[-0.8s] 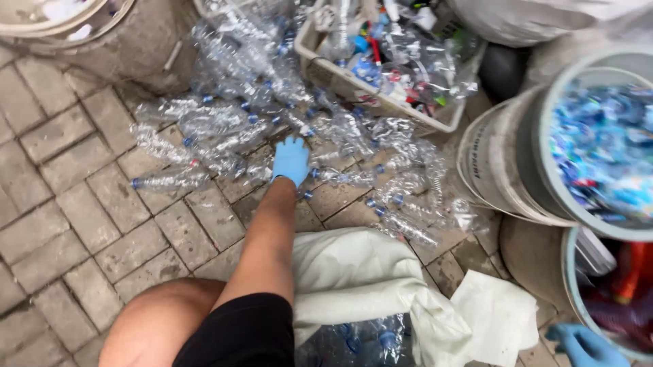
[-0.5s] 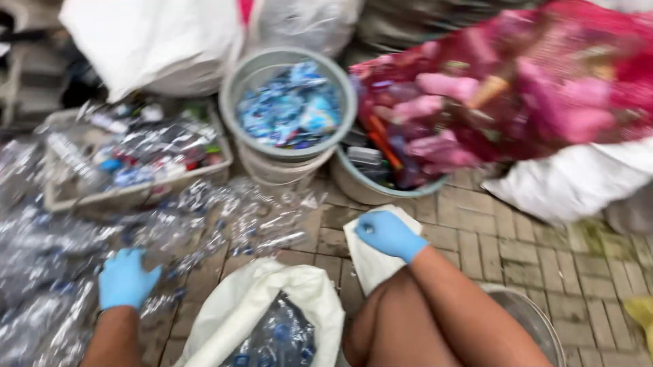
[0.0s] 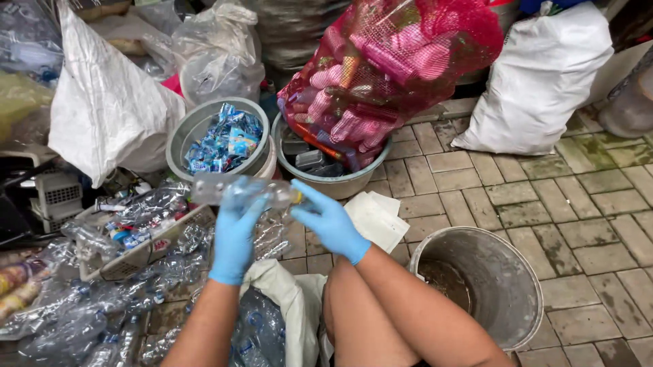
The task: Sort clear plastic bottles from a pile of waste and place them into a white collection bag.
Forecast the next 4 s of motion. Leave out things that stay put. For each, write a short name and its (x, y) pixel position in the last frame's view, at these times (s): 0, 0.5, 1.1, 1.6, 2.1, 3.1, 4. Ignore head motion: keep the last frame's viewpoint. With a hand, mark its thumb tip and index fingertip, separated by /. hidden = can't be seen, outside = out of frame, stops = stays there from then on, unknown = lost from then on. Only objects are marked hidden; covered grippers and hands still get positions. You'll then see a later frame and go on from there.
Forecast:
clear plastic bottle with yellow cap: (246, 192) (546, 32) outside hidden hidden hidden hidden
white collection bag of clear bottles: (271, 320) (271, 320) (271, 320) (271, 320) (271, 320) (277, 324) (252, 339)
red mesh sack of pink bottles: (383, 76) (383, 76) (392, 69) (402, 78) (387, 69) stops
left hand: (265, 198)/(250, 176) (459, 23)/outside outside outside (251, 170)/(250, 151) (200, 342)/(199, 337) outside
right hand: (294, 213)/(295, 181) (576, 73)/(585, 62) outside (456, 5)/outside (509, 30)/(512, 14) (282, 277)/(298, 253) (247, 275)/(259, 260)

